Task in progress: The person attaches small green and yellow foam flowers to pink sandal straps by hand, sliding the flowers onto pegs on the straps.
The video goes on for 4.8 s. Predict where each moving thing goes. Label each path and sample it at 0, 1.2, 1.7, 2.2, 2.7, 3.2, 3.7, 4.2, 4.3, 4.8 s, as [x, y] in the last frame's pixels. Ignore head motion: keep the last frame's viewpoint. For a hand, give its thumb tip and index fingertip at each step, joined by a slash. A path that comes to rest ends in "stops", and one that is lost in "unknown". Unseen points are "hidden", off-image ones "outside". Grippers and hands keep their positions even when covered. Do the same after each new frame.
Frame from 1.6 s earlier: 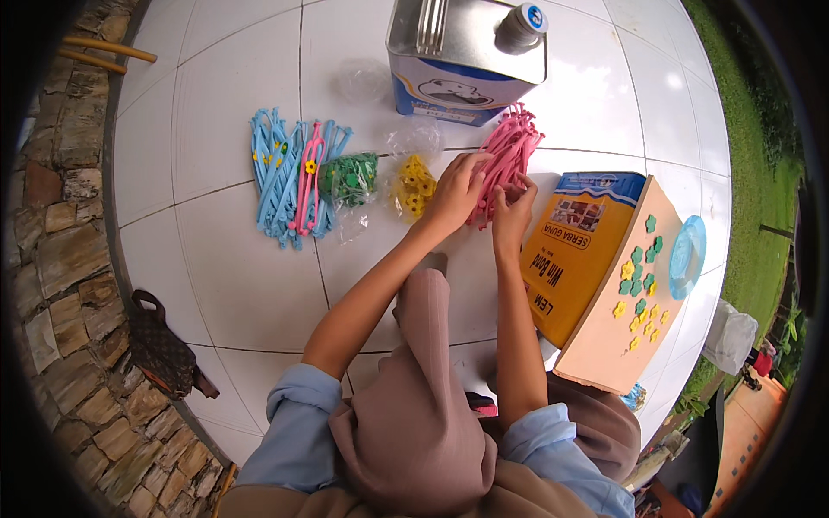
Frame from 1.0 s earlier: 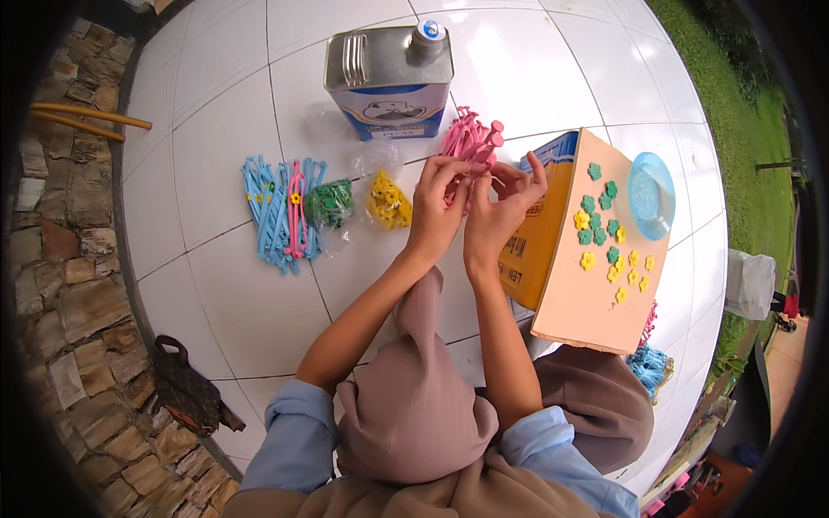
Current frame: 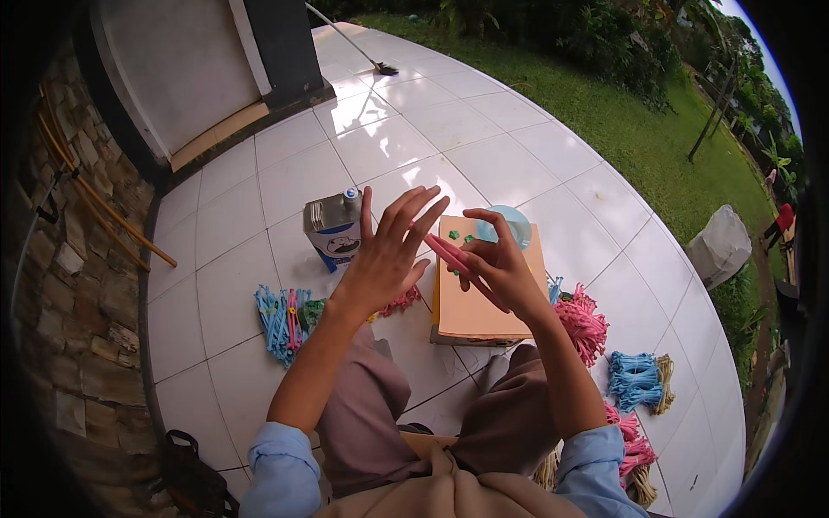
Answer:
pair of pink sandal straps: [447, 253] [403, 258] [402, 246] [403, 243] [406, 241] [418, 253] [413, 241] [414, 249] [415, 249] [405, 257]
yellow foam flower: [462, 281] [462, 281] [462, 281] [462, 278] [443, 258] [465, 243] [478, 231] [468, 233] [469, 235] [453, 241]
left hand: [426, 256]/[437, 200] [425, 254]/[400, 246] [412, 238]/[406, 243] [402, 230]/[412, 239] [439, 250]/[417, 248] [432, 242]/[427, 245] [422, 240]/[425, 237] [430, 248]/[428, 243] [433, 249]/[429, 247] [440, 253]/[415, 264]
right hand: [461, 254]/[465, 219] [524, 230]/[549, 201] [484, 288]/[481, 262] [461, 285]/[456, 253] [446, 274]/[457, 220] [466, 251]/[495, 200] [481, 233]/[515, 188] [473, 237]/[506, 184] [472, 238]/[505, 186] [459, 240]/[488, 197]

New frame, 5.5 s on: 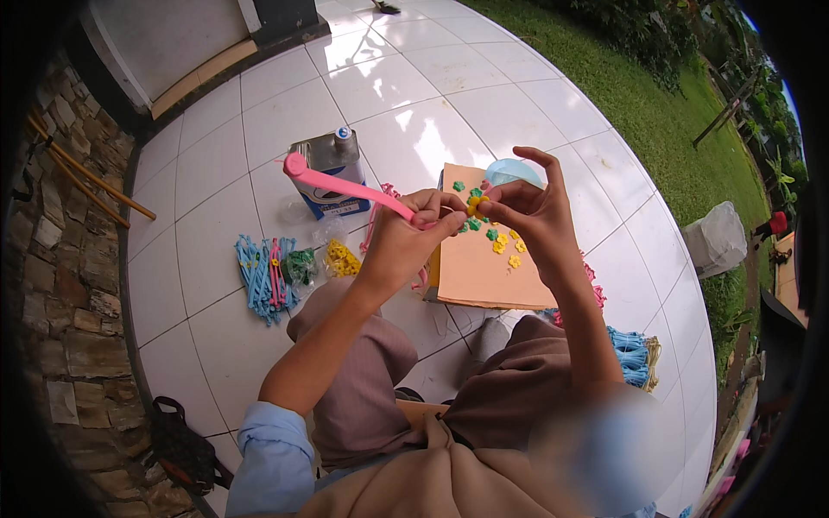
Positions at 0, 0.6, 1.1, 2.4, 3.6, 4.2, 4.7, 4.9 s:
pair of pink sandal straps: [418, 218] [421, 220] [432, 206] [400, 188] [399, 191] [436, 197] [445, 197] [418, 187]
yellow foam flower: [477, 206] [477, 213] [491, 191] hidden hidden hidden hidden hidden
green foam flower: hidden hidden hidden hidden [462, 214] [471, 254] stops
left hand: [459, 218]/[424, 227] [459, 219]/[426, 228] [447, 218]/[432, 217] [404, 178]/[412, 181] [395, 175]/[402, 183] [433, 195]/[446, 184] [447, 201]/[454, 191] [417, 169]/[439, 172]
right hand: [480, 204]/[513, 156] [479, 213]/[508, 146] [486, 198]/[504, 137] [491, 226]/[481, 200] [468, 227]/[472, 184] [482, 181]/[481, 151] [531, 165]/[523, 134] [531, 164]/[523, 132]

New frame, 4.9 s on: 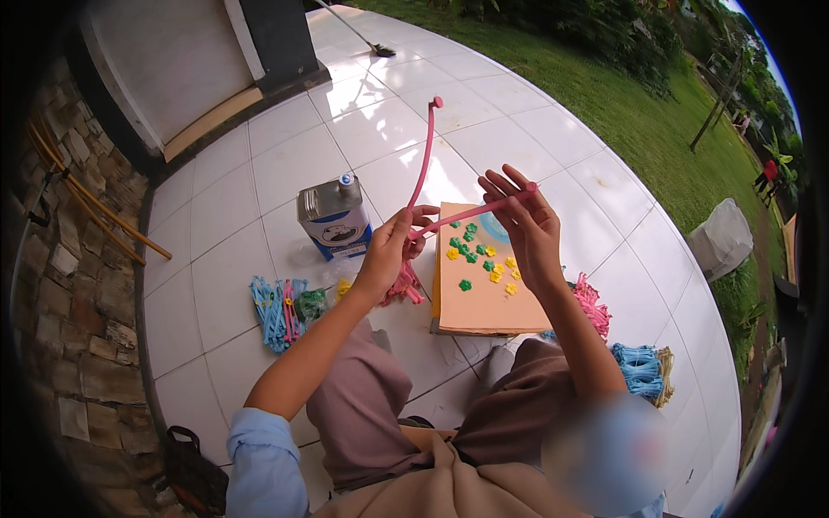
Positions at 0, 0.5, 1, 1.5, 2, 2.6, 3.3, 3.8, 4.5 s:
pair of pink sandal straps: [413, 227] [415, 239] [411, 240] [407, 235] [402, 237] [404, 244] [419, 250] [432, 248] [431, 256]
green foam flower: [465, 285] [465, 285] [465, 285] [465, 285] [467, 283] [445, 252] [455, 246] [467, 222] [460, 233]
left hand: [411, 210]/[432, 211] [415, 219]/[439, 245] [416, 224]/[422, 250] [407, 230]/[397, 255] [408, 229]/[401, 247] [443, 248]/[415, 248] [448, 246]/[435, 245] [448, 238]/[450, 249] [451, 242]/[462, 243]
right hand: [512, 196]/[504, 167] [516, 204]/[508, 183] [469, 278]/[464, 258] [509, 222]/[499, 188] [468, 291]/[456, 263] [449, 265]/[452, 213] [465, 249]/[488, 203] [479, 219]/[506, 183] [470, 232]/[493, 197]

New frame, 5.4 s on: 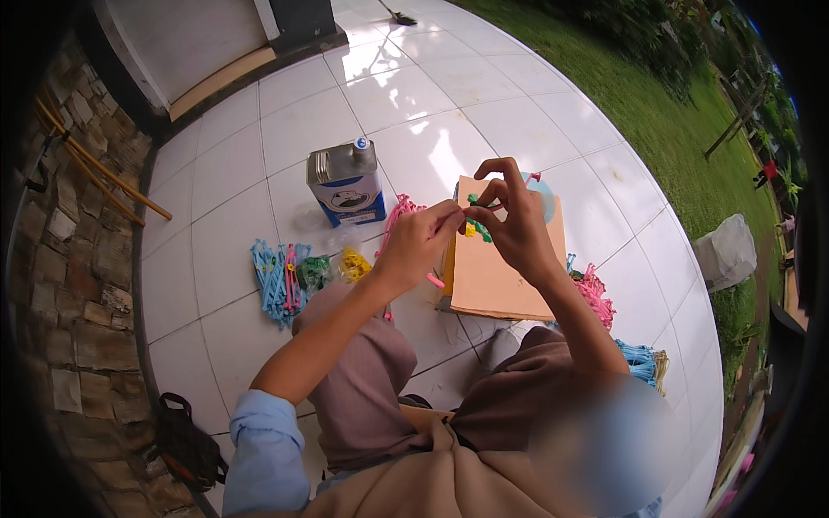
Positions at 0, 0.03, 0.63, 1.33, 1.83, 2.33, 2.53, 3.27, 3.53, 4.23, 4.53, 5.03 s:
pair of pink sandal straps: [443, 227] [441, 226] [275, 225] [293, 268] stops
pair of pink sandal straps: hidden hidden hidden hidden [406, 244] [388, 204] [417, 186] [499, 221] [455, 202] [468, 236] [476, 247] [424, 229]
left hand: [462, 214]/[463, 223] [457, 212]/[458, 220] [276, 199]/[262, 191] [362, 239]/[362, 231] [397, 241]/[393, 238] [396, 236]/[396, 216] [388, 182]/[393, 133] [497, 222]/[492, 207] [454, 183]/[473, 194] [473, 226]/[471, 251] [480, 241]/[478, 265] [442, 203]/[440, 220]
right hand: [470, 211]/[479, 177] [467, 208]/[476, 174] [283, 241]/[286, 206] [396, 241]/[406, 230] [417, 240]/[430, 228] [404, 186]/[432, 145] [407, 160]/[433, 95] [595, 203]/[594, 164] [568, 209]/[570, 167] [559, 201]/[594, 170] [566, 207]/[614, 171] [528, 267]/[535, 237]

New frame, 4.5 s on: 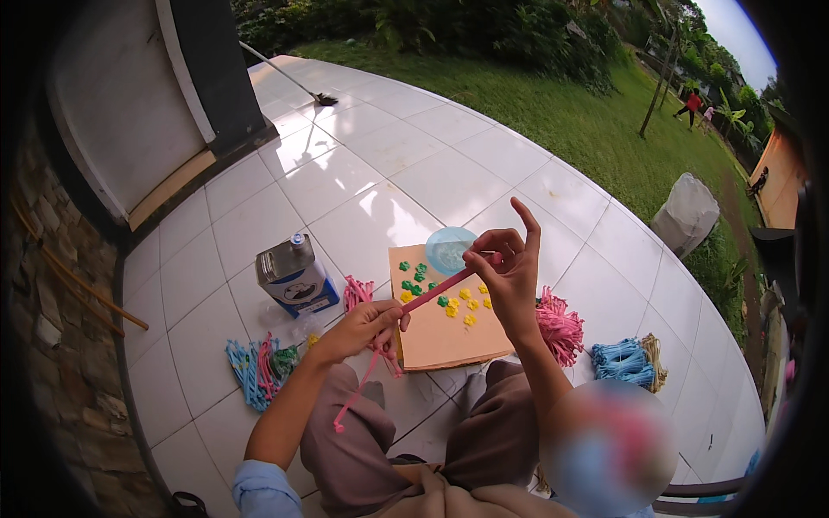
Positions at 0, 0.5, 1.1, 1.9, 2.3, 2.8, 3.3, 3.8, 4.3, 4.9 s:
pair of pink sandal straps: [395, 315] [356, 308] [375, 309] [394, 309] [403, 298] [405, 295] [395, 301] [396, 307] [348, 257] [371, 311]
yellow foam flower: [469, 320] [460, 314] [448, 307] [423, 291] [416, 280] [420, 280] [423, 284] [423, 291] [330, 224] hidden
left hand: [399, 309]/[406, 329] [366, 282]/[368, 297] [405, 292]/[402, 300] [410, 293]/[417, 294] [408, 289]/[416, 288] [410, 293]/[417, 288] [418, 291]/[416, 290] [412, 302]/[414, 299] [340, 236]/[340, 237] [372, 321]/[373, 303]
right hand: [467, 256]/[509, 204] [471, 314]/[468, 285] [451, 315]/[447, 278] [431, 295]/[451, 266] [426, 272]/[454, 243] [426, 275]/[453, 243] [423, 279]/[445, 243] [426, 292]/[434, 266] [379, 336]/[378, 294] [403, 313]/[397, 276]

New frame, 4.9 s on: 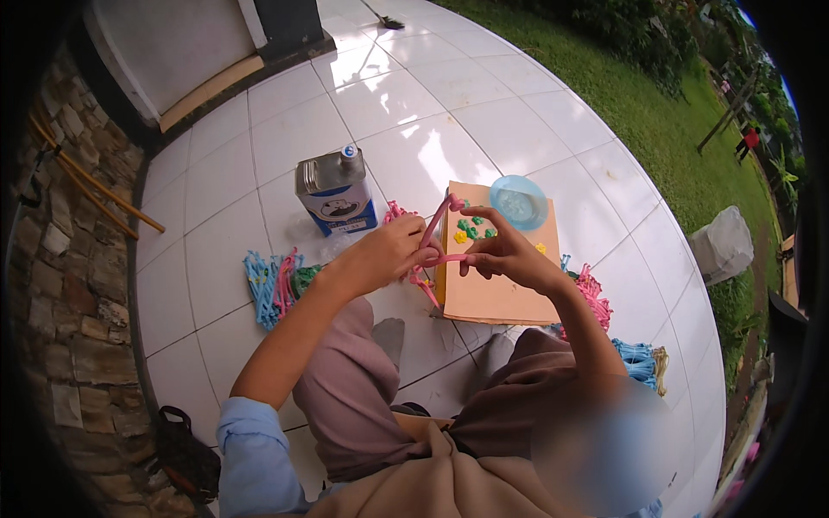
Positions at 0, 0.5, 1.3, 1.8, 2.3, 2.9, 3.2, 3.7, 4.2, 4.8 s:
pair of pink sandal straps: [427, 246] [425, 219] [408, 209] [437, 207] [455, 228] [450, 228] [450, 230] [452, 228] [459, 221] [310, 226]
green foam flower: [502, 244] [502, 238] [522, 207] [539, 192] [515, 201] [488, 205] [489, 208] [487, 205] [496, 190] hidden
left hand: [427, 257]/[430, 237] [428, 216]/[432, 218] [416, 203]/[422, 212] [447, 203]/[449, 193] [482, 218]/[460, 228] [481, 219]/[450, 231] [481, 222]/[452, 234] [479, 219]/[453, 230] [464, 227]/[445, 207] [287, 194]/[287, 196]
right hand: [465, 256]/[464, 214] [497, 237]/[500, 217] [530, 209]/[530, 195] [543, 195]/[543, 179] [522, 201]/[524, 196] [496, 205]/[500, 200] [494, 206]/[500, 201] [494, 197]/[533, 169] [501, 178]/[531, 160] [315, 255]/[322, 226]

